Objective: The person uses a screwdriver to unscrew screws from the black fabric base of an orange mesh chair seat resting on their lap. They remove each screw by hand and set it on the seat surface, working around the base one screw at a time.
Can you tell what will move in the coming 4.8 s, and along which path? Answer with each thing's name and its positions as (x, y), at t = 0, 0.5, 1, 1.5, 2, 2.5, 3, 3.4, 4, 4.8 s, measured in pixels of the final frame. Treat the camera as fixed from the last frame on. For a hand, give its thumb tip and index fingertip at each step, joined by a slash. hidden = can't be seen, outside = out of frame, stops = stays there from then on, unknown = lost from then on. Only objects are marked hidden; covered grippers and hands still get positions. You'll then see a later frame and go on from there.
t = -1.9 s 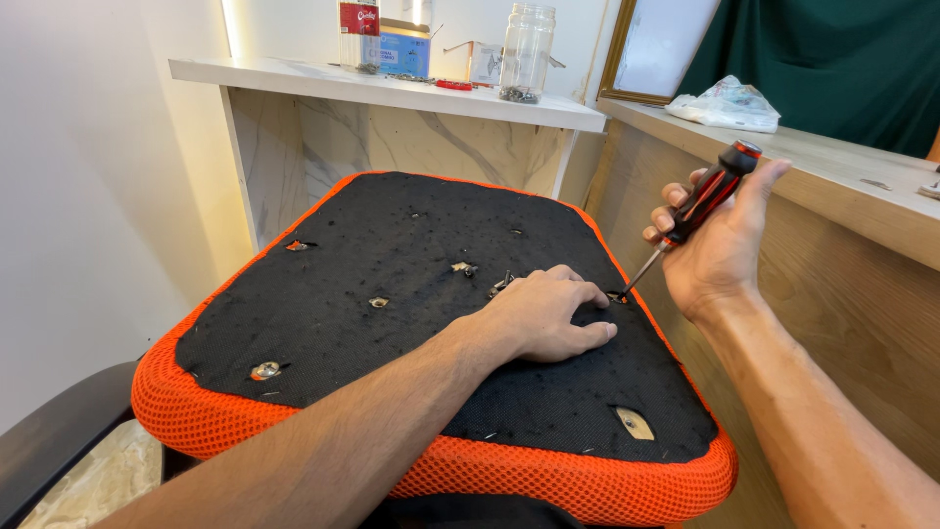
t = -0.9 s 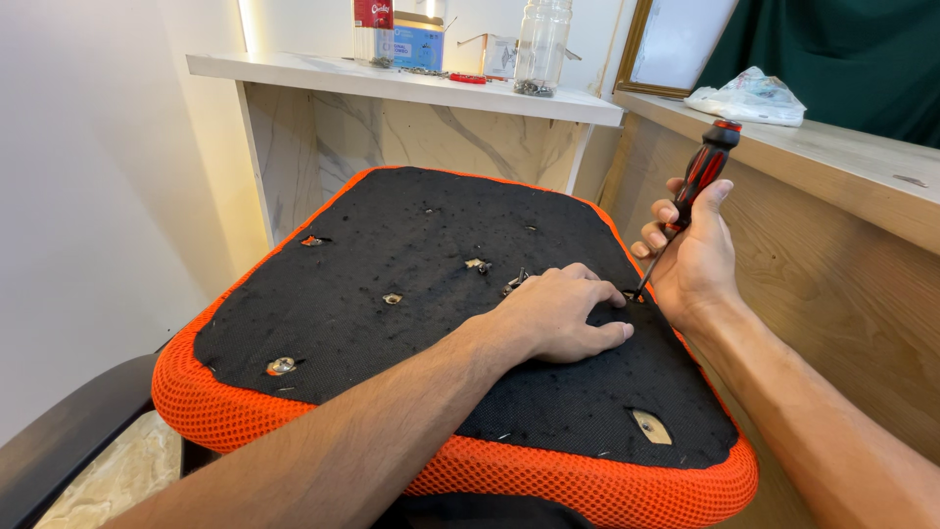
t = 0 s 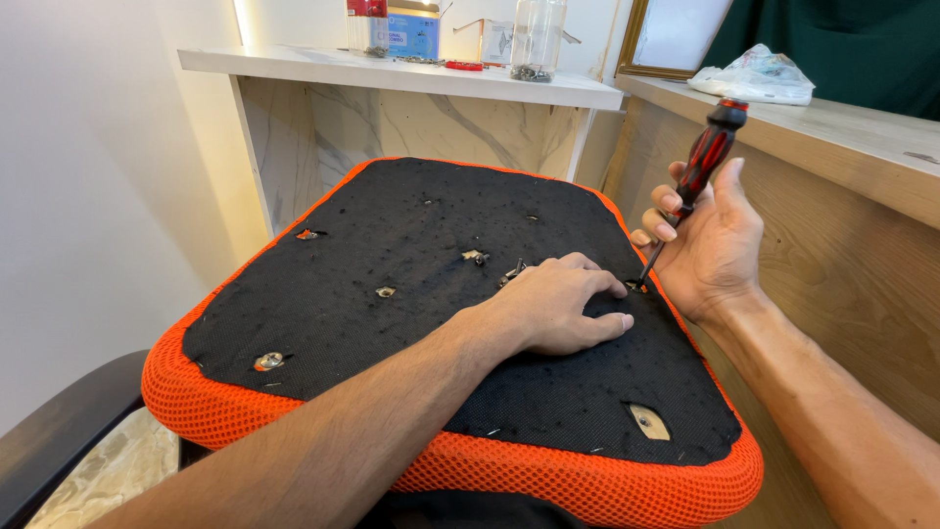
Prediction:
red and black screwdriver: (695, 179) (679, 178) (697, 179) (693, 180) (675, 180) (671, 180) (688, 181) (679, 178) (691, 182) (687, 181)
right hand: (733, 158)/(680, 174) (714, 161)/(670, 179) (726, 161)/(675, 179) (738, 164)/(671, 184) (719, 160)/(664, 183) (709, 161)/(660, 179) (732, 162)/(677, 182) (690, 171)/(670, 176) (732, 166)/(668, 179) (727, 167)/(671, 184)

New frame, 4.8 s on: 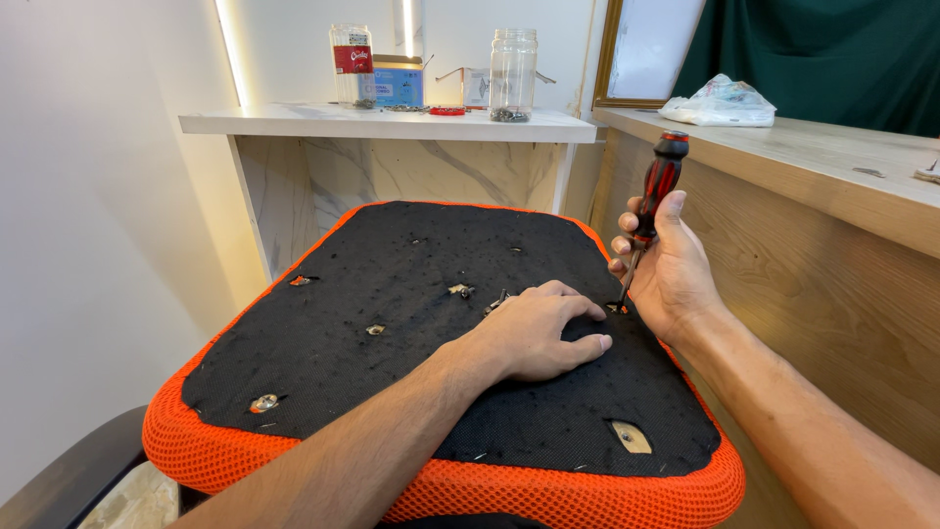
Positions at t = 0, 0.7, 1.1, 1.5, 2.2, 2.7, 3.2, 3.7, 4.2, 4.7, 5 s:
red and black screwdriver: (651, 204) (663, 206) (648, 205) (647, 205) (661, 207) (654, 205) (659, 207) (642, 208) (657, 206) (660, 207) (675, 213)
right hand: (685, 189)/(637, 207) (694, 189)/(656, 210) (695, 190)/(644, 210) (685, 189)/(647, 212) (697, 189)/(647, 209) (689, 190)/(648, 209) (660, 214)/(661, 217) (679, 192)/(637, 218) (682, 195)/(637, 210) (695, 193)/(653, 206) (709, 198)/(658, 208)

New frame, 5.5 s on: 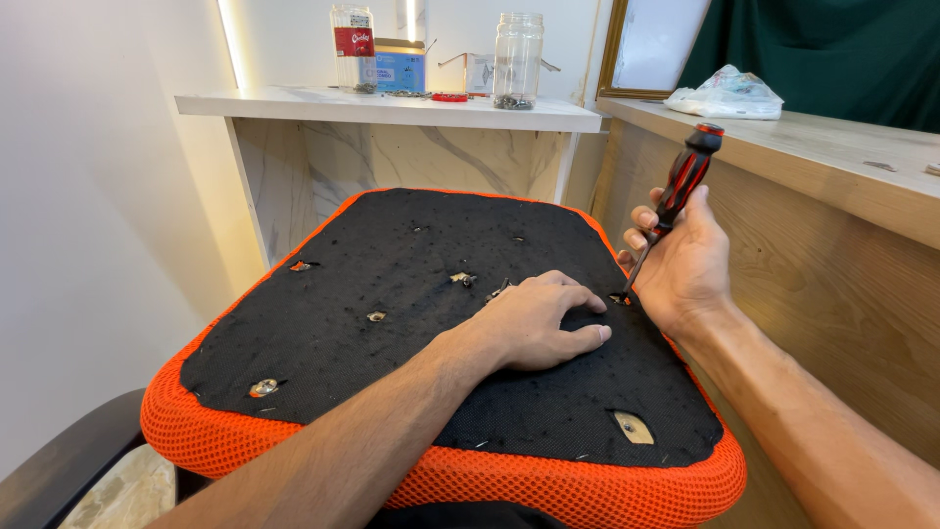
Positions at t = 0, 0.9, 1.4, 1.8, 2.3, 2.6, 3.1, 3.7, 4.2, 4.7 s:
red and black screwdriver: (674, 198) (670, 197) (659, 197) (647, 195) (673, 198) (675, 198) (683, 203) (657, 194) (641, 195) (648, 194)
right hand: (701, 183)/(657, 197) (705, 186)/(662, 199) (692, 181)/(647, 192) (674, 181)/(637, 197) (712, 180)/(655, 200) (709, 186)/(670, 200) (693, 186)/(668, 199) (685, 180)/(649, 204) (675, 181)/(631, 200) (683, 176)/(630, 199)

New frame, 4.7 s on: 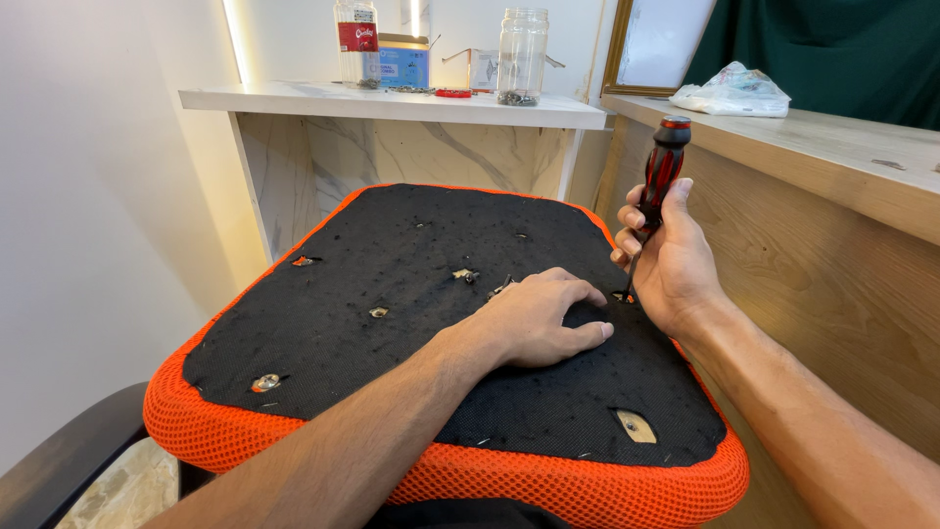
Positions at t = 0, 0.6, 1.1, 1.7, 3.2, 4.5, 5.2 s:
right hand: (690, 173)/(635, 196) (689, 176)/(645, 190) (696, 173)/(640, 196) (707, 177)/(654, 195) stops

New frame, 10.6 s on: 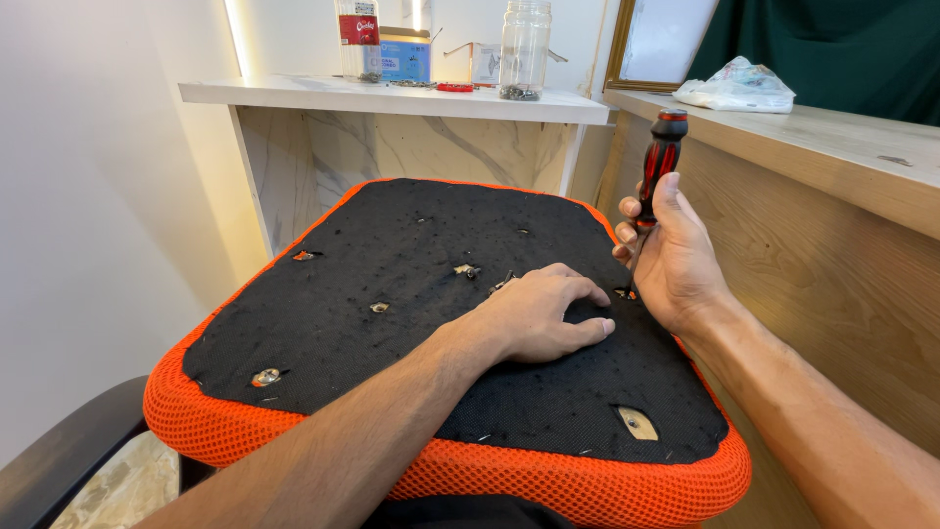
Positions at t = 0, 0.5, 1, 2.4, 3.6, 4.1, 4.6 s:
right hand: (684, 173)/(644, 195) (701, 171)/(643, 196) (705, 174)/(656, 195) (689, 174)/(639, 199) (695, 170)/(654, 192) stops

